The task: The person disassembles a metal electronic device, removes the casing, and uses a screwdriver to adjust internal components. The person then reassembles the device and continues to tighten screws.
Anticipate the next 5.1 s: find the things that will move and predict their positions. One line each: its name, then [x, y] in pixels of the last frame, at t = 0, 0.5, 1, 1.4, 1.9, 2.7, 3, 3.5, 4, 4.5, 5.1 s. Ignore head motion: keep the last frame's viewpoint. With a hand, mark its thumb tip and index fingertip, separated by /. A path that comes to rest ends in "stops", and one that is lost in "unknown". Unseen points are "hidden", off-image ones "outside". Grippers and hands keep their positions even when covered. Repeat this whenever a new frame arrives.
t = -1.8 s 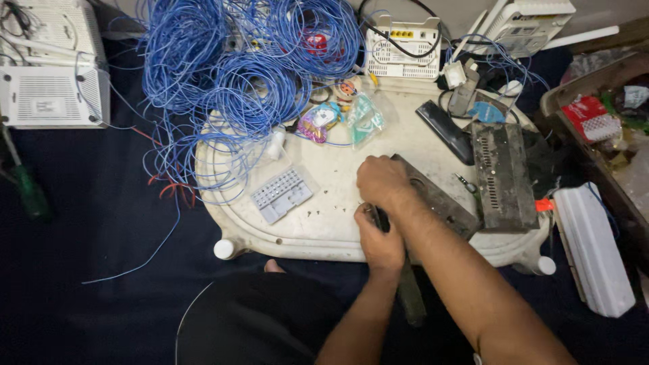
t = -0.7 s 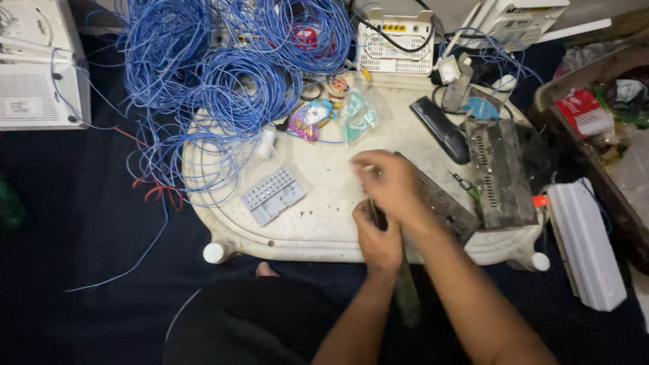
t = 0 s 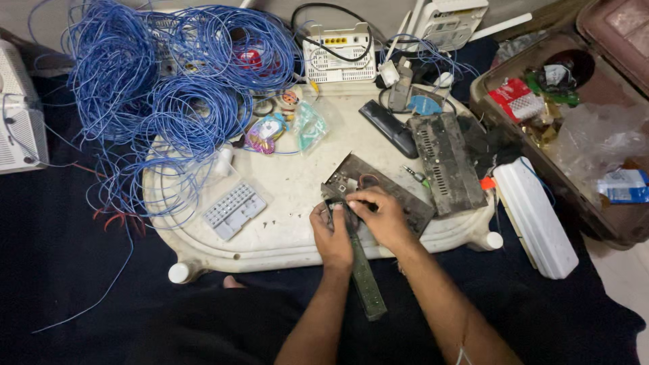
green-handled screwdriver: [420, 177] [420, 177] [420, 177] [420, 177] [420, 177] [420, 177] [420, 177] [406, 189] [389, 203] [371, 218] [367, 187]
right hand: [353, 205]/[349, 197] [350, 202]/[345, 194] [352, 201]/[348, 193] [352, 203]/[345, 193] [350, 203]/[346, 194] [352, 206]/[347, 190] [373, 187]/[374, 173] [411, 181]/[411, 178] [398, 171]/[401, 164] [372, 186]/[364, 177] [366, 196]/[364, 187]

